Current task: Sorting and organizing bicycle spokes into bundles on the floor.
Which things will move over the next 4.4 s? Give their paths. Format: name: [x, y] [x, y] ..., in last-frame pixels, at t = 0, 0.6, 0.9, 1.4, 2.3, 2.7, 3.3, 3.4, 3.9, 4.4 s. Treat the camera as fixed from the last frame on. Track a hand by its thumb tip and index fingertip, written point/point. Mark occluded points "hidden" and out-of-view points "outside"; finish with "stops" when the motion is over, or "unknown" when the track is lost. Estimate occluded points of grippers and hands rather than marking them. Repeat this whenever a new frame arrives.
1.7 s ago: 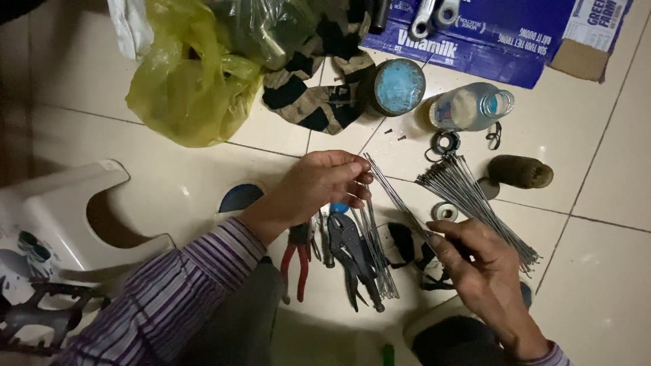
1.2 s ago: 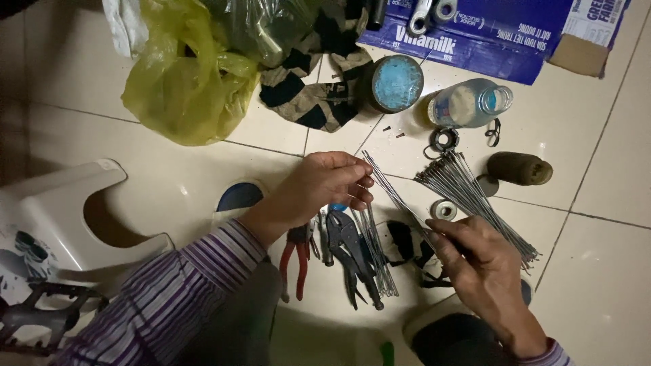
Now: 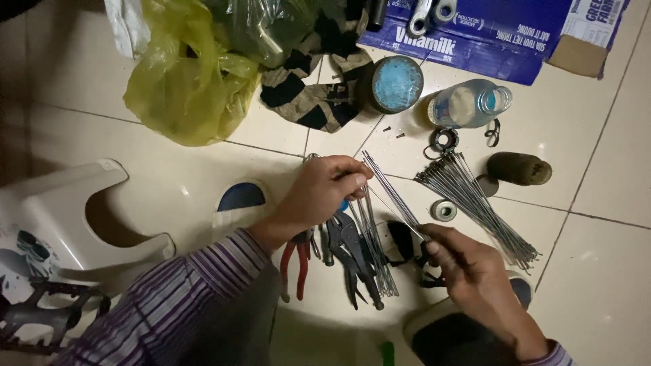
thin steel bicycle spoke: [413, 230] [413, 230] [410, 228] [405, 231] [403, 233] [403, 235] [400, 235] [398, 240] [391, 243] [383, 244]
left hand: [361, 181]/[372, 179] [359, 183]/[369, 168] [365, 186]/[371, 181] [353, 184]/[361, 183] [353, 186]/[354, 192] [356, 185]/[357, 191] [354, 187]/[358, 188] [353, 187]/[358, 187] [345, 193]/[354, 181] [343, 189]/[352, 178]
right hand: [428, 249]/[415, 232] [424, 250]/[412, 237] [424, 245]/[416, 230] [420, 252]/[404, 237] [415, 252]/[404, 237] [415, 251]/[402, 237] [417, 259]/[406, 238] [408, 257]/[398, 245] [399, 260]/[388, 263] [394, 260]/[382, 263]

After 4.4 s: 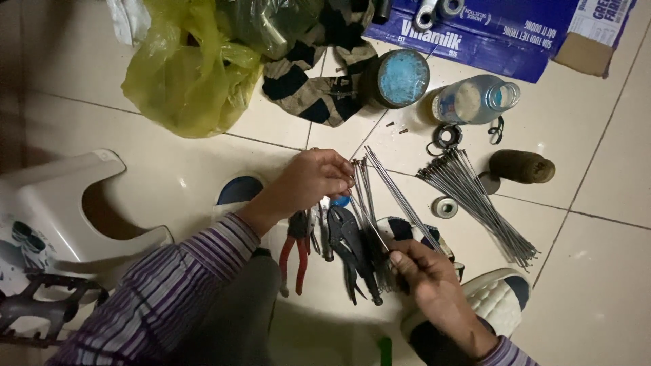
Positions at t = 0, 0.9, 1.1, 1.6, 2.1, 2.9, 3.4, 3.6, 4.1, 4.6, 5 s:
thin steel bicycle spoke: [382, 242] [370, 224] hidden hidden hidden hidden hidden hidden hidden hidden hidden
thin steel bicycle spoke: hidden hidden hidden [432, 200] [425, 211] [416, 225] [418, 226] [418, 226] [418, 225] [415, 233] [415, 231]
left hand: [343, 186]/[351, 176] [354, 156]/[348, 146] [332, 114]/[328, 110] [326, 91]/[326, 85] [322, 94]/[321, 86] [347, 152]/[358, 148] [349, 153]/[359, 150] [350, 153]/[359, 151] [350, 155]/[358, 151] [350, 156]/[356, 148] [353, 152]/[360, 152]
right hand: [394, 258]/[381, 261] [409, 229]/[418, 222] [411, 230]/[419, 222] [437, 224]/[435, 210] [434, 238]/[433, 230] [430, 248]/[428, 236] [434, 247]/[431, 235] [433, 247]/[431, 235] [436, 244]/[435, 232] [429, 249]/[413, 237] [428, 253]/[417, 232]

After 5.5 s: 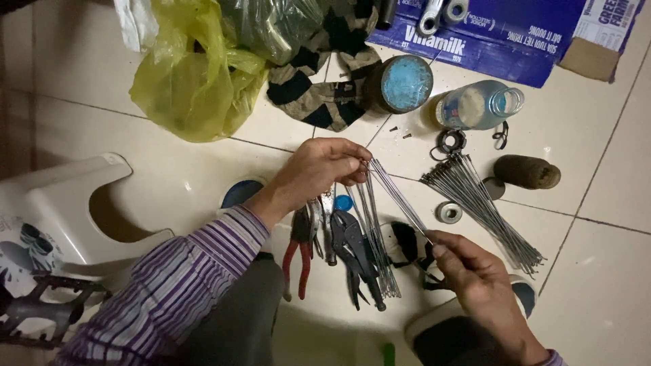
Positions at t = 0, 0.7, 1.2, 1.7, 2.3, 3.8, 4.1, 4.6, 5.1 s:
thin steel bicycle spoke: [423, 235] [425, 231] [424, 233] [423, 237] [417, 246] [417, 248] [419, 247] [411, 258] [417, 243]
left hand: [353, 163]/[369, 159] [368, 161]/[359, 180] [367, 159]/[363, 177] [360, 173]/[363, 173] [359, 172]/[363, 177] [356, 173]/[358, 181] [359, 166]/[361, 177] [356, 177]/[363, 181] [358, 181]/[349, 196]
right hand: [438, 255]/[425, 238] [444, 263]/[434, 237] [444, 262]/[432, 239] [444, 268]/[430, 239] [432, 266]/[418, 254] [437, 270]/[421, 253] [431, 265]/[414, 254] [431, 277]/[416, 264] [443, 271]/[428, 250]

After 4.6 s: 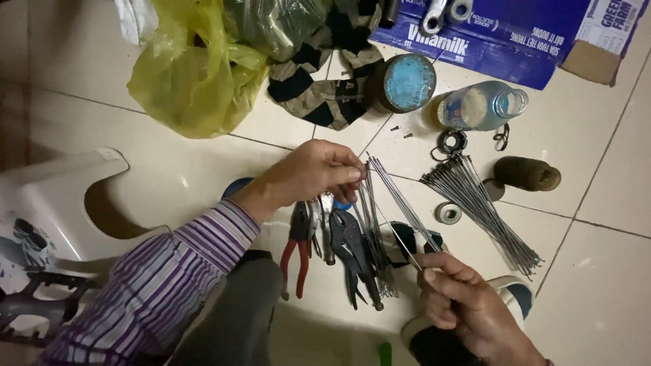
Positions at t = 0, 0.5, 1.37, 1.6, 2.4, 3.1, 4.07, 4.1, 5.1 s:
thin steel bicycle spoke: [411, 257] [417, 242] [411, 255] [411, 256] [425, 251] [430, 241] stops
left hand: [356, 176]/[364, 179] [358, 179]/[349, 194] [354, 181]/[353, 189] [355, 179]/[360, 183] [359, 175]/[355, 183] [358, 178]/[341, 197] [361, 174]/[348, 196] [361, 171]/[348, 195] [361, 173]/[357, 191]
right hand: [431, 276]/[416, 263] [443, 270]/[428, 249] [430, 273]/[414, 261] [430, 276]/[411, 263] [442, 274]/[433, 257] [457, 261]/[447, 249] [446, 261]/[434, 239] [449, 261]/[435, 238] [435, 251]/[434, 237]

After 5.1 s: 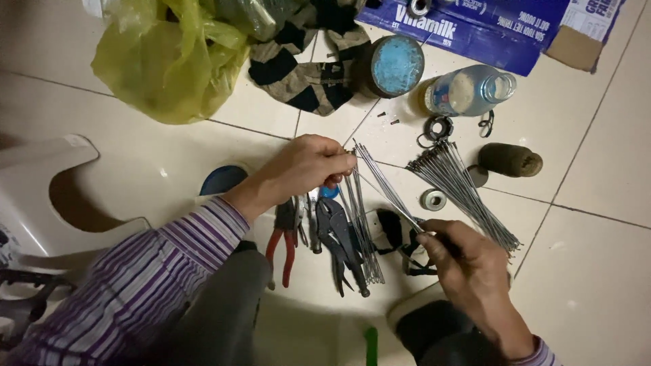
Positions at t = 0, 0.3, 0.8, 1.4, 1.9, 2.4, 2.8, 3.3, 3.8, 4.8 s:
thin steel bicycle spoke: [419, 229] [407, 256] [525, 182] [628, 94] [510, 67] [611, 74] [635, 75] [631, 100] [540, 171] [472, 222]
left hand: [351, 164]/[346, 181] [347, 161]/[352, 167] [347, 134]/[373, 148] [348, 155]/[362, 166] [348, 158]/[360, 172] [348, 154]/[360, 165] [346, 155]/[357, 166] [360, 140]/[365, 152] [384, 155]/[393, 168] [374, 186]/[372, 198]
right hand: [422, 243]/[421, 229] [409, 260]/[394, 223] [523, 196]/[508, 167] outside/[634, 76] [521, 71]/[524, 51] outside outside outside [645, 180]/[640, 158] [455, 225]/[445, 212]

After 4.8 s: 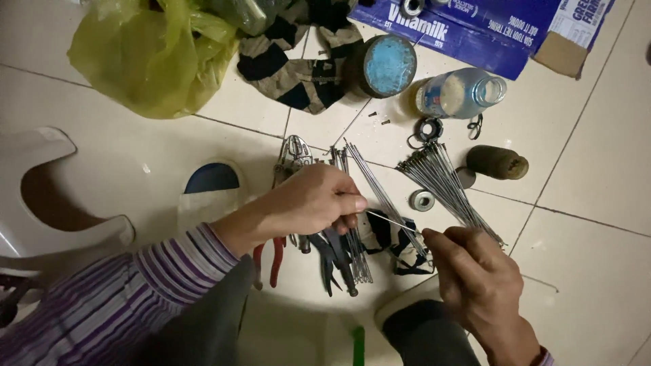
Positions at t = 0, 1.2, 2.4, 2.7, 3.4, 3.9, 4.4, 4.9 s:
thin steel bicycle spoke: [453, 244] [428, 246] [397, 233] [385, 241] [357, 223] [346, 188] [338, 173] hidden
left hand: [360, 205]/[357, 216] [356, 201]/[376, 184] [340, 187]/[349, 196] [335, 188]/[348, 185] [334, 171]/[343, 164] [331, 123]/[336, 117] [321, 117]/[321, 91] [336, 117]/[326, 104]
right hand: [437, 245]/[427, 233] [420, 239]/[409, 229] [393, 236]/[384, 227] [382, 239]/[369, 230] [387, 219]/[395, 207] [395, 219]/[401, 215] [409, 213]/[408, 209] [411, 219]/[409, 211]

